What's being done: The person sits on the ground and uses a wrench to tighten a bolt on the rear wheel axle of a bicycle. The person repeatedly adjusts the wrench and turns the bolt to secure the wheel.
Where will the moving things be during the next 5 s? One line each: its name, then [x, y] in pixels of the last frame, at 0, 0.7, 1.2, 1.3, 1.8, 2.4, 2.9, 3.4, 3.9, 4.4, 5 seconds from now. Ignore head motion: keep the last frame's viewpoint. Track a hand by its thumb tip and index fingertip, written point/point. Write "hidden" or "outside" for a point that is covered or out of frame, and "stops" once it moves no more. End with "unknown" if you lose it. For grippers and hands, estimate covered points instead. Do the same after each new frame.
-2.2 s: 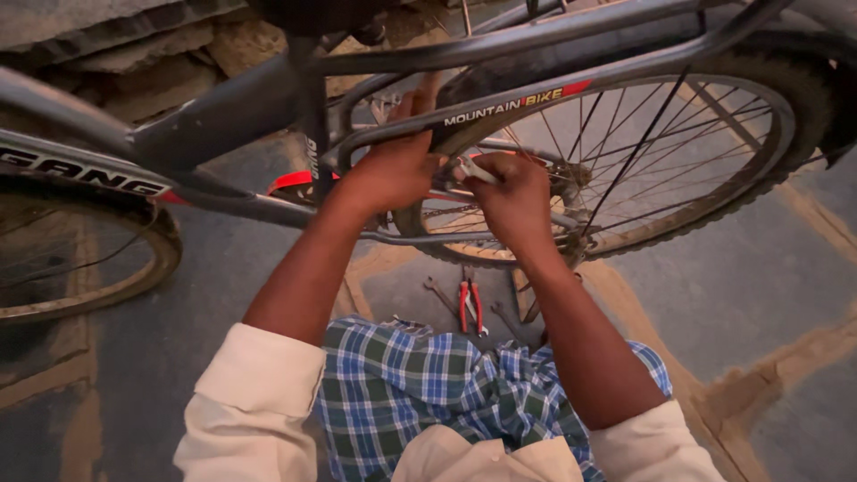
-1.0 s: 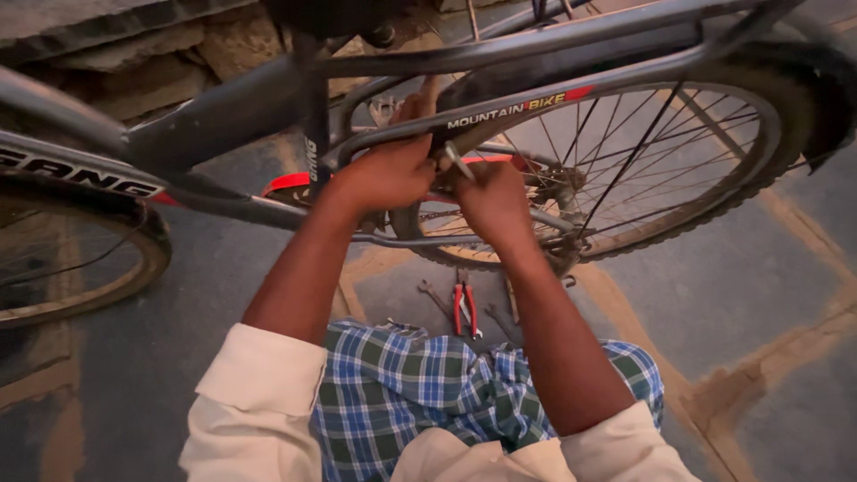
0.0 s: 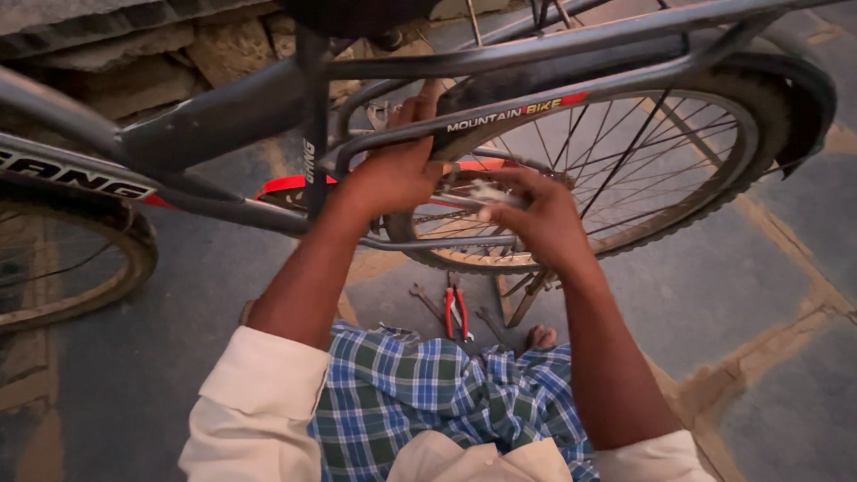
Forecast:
small silver open-ended wrench: [495, 195] [472, 174] [466, 170] [464, 170] [458, 162] [464, 175] [464, 175] [468, 177] [465, 177] [458, 176] hidden
left hand: [445, 167]/[430, 74] [451, 171]/[434, 67] [448, 161]/[429, 70] [439, 160]/[434, 72] [434, 166]/[444, 71] [427, 164]/[443, 72] [439, 166]/[446, 74] [437, 164]/[447, 73] [441, 167]/[449, 75] [442, 166]/[451, 71] [445, 204]/[471, 173]
right hand: [486, 214]/[494, 178] [489, 181]/[483, 172] [486, 181]/[479, 173] [489, 180]/[480, 173] [483, 180]/[475, 171] [494, 189]/[479, 172] [498, 192]/[476, 178] [478, 184]/[474, 174] [478, 184]/[482, 181] [480, 191]/[466, 183] [483, 191]/[470, 178]

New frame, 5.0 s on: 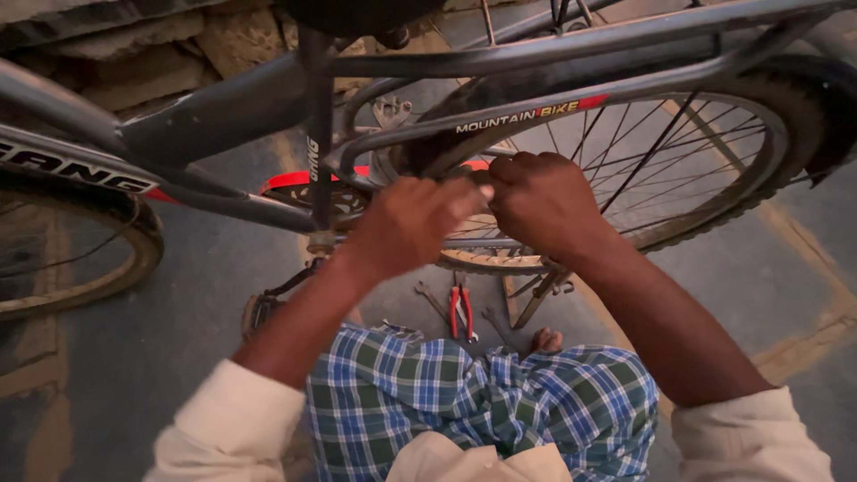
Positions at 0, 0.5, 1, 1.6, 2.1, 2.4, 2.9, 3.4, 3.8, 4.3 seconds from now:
left hand: [452, 209]/[481, 178] [454, 188]/[514, 143] [459, 191]/[491, 156] [440, 188]/[498, 124] [437, 186]/[498, 120] [437, 194]/[501, 121] [440, 198]/[504, 121] [449, 192]/[495, 131] [448, 187]/[483, 142] [425, 225]/[434, 215]
right hand: [492, 195]/[479, 181] [495, 193]/[487, 186] [484, 197]/[482, 184] [506, 184]/[479, 176] [497, 188]/[481, 178] [489, 198]/[493, 193] [481, 199]/[479, 185] [484, 190]/[484, 184] [476, 198]/[480, 180] [540, 157]/[544, 152]

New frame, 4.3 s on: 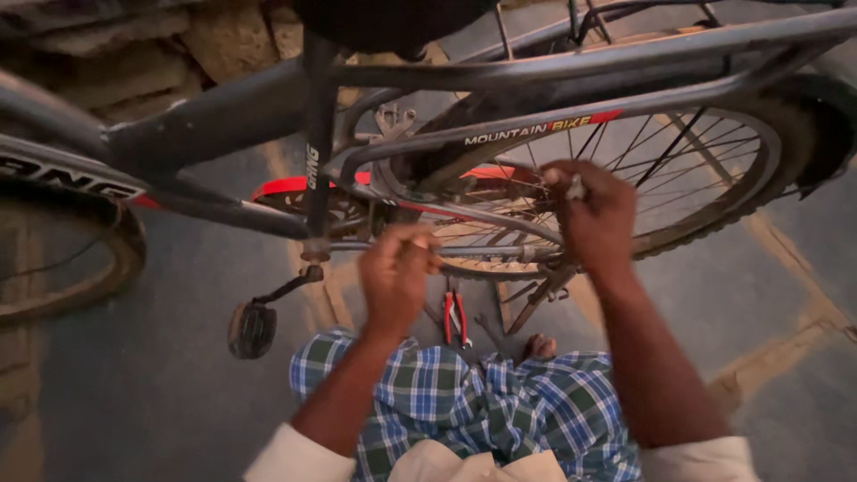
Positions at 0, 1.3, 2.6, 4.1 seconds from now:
small silver open-ended wrench: [576, 189] [503, 180] [501, 173] [509, 221]
left hand: [426, 237]/[435, 226] [447, 211]/[431, 198] [440, 216]/[430, 199] [430, 232]/[428, 218]
right hand: [543, 170]/[547, 166] [469, 183]/[472, 173] [475, 188]/[466, 184] [488, 221]/[504, 205]

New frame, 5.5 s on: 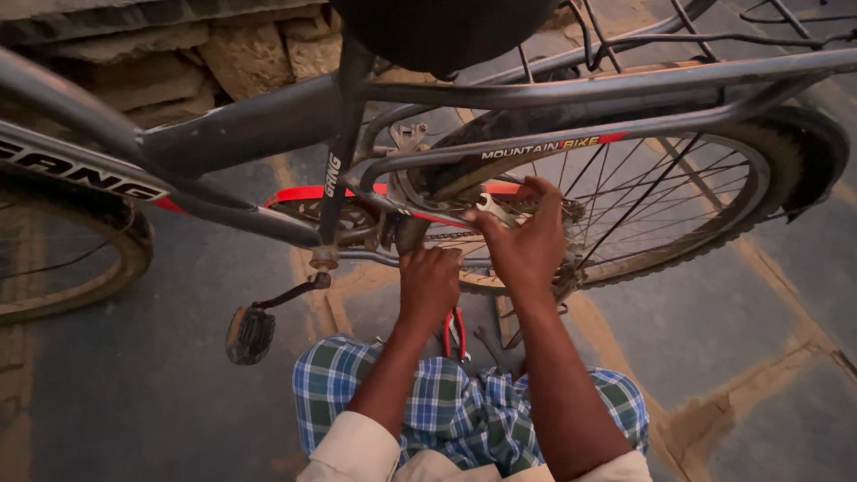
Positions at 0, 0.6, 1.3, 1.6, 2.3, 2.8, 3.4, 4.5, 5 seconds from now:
small silver open-ended wrench: [497, 210] [491, 203] [480, 194] [501, 187] [488, 193] [498, 195] [493, 219] [483, 204] [485, 204]
left hand: [457, 262]/[458, 256] [448, 226]/[455, 208] [459, 212]/[460, 193] [466, 212]/[465, 193] [469, 206]/[479, 186] [472, 209]/[471, 196] [452, 211]/[455, 193] [450, 203]/[449, 191] [449, 201]/[450, 189]
right hand: [471, 213]/[528, 182] [477, 201]/[489, 196] [462, 196]/[477, 195] [484, 182]/[486, 194] [464, 188]/[489, 188] [476, 208]/[500, 177] [503, 219]/[502, 206] [501, 218]/[490, 201] [505, 214]/[488, 197]

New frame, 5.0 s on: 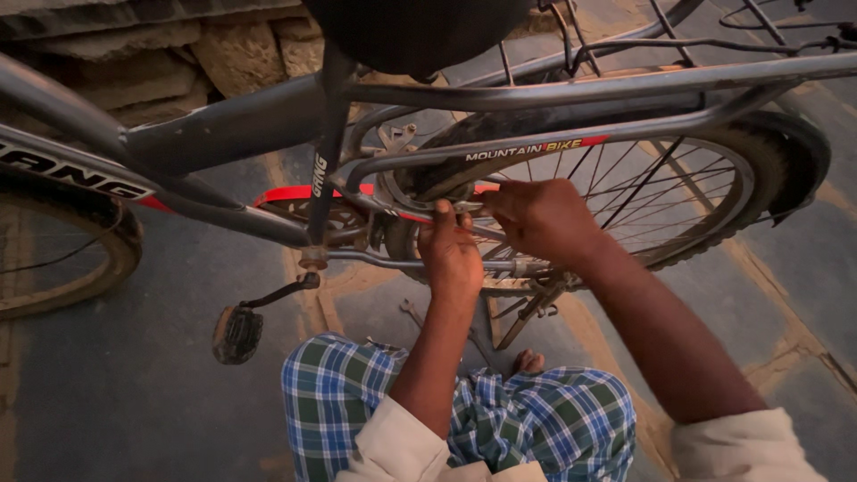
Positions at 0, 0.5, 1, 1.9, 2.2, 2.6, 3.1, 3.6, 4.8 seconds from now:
small silver open-ended wrench: [477, 208] [473, 204] [472, 208] [478, 190] [489, 201] [471, 216] [471, 215] [483, 213] [477, 219]
left hand: [442, 205]/[443, 192] [442, 203]/[441, 195] [440, 205]/[439, 191] [434, 204]/[438, 196] [437, 218]/[441, 213] [440, 211]/[449, 200] [431, 217]/[441, 215] [435, 220]/[438, 218] [434, 216]/[444, 222]
right hand: [497, 218]/[479, 201] [496, 206]/[487, 198] [492, 215]/[481, 205] [503, 203]/[488, 191] [508, 210]/[485, 184] [483, 212]/[459, 192] [485, 213]/[464, 193] [484, 227]/[493, 194] [489, 222]/[493, 214]

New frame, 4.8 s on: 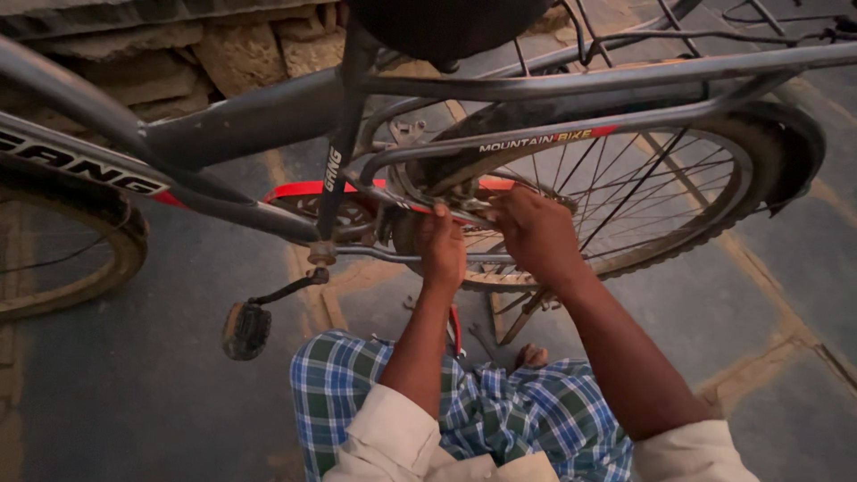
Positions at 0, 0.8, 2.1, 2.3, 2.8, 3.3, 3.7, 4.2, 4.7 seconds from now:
left hand: [438, 211]/[447, 217] [439, 208]/[457, 217] [438, 217]/[446, 206] [436, 214]/[444, 202] [434, 213]/[456, 191] [458, 206]/[457, 194] [439, 207]/[445, 204] [449, 208]/[447, 192] [444, 211]/[449, 197]
right hand: [493, 213]/[497, 205] [497, 198]/[480, 186] [494, 211]/[489, 198] [496, 217]/[494, 204] [493, 209]/[490, 196] [500, 212]/[491, 195] [483, 203]/[476, 199] [498, 214]/[494, 198] [490, 219]/[489, 204]

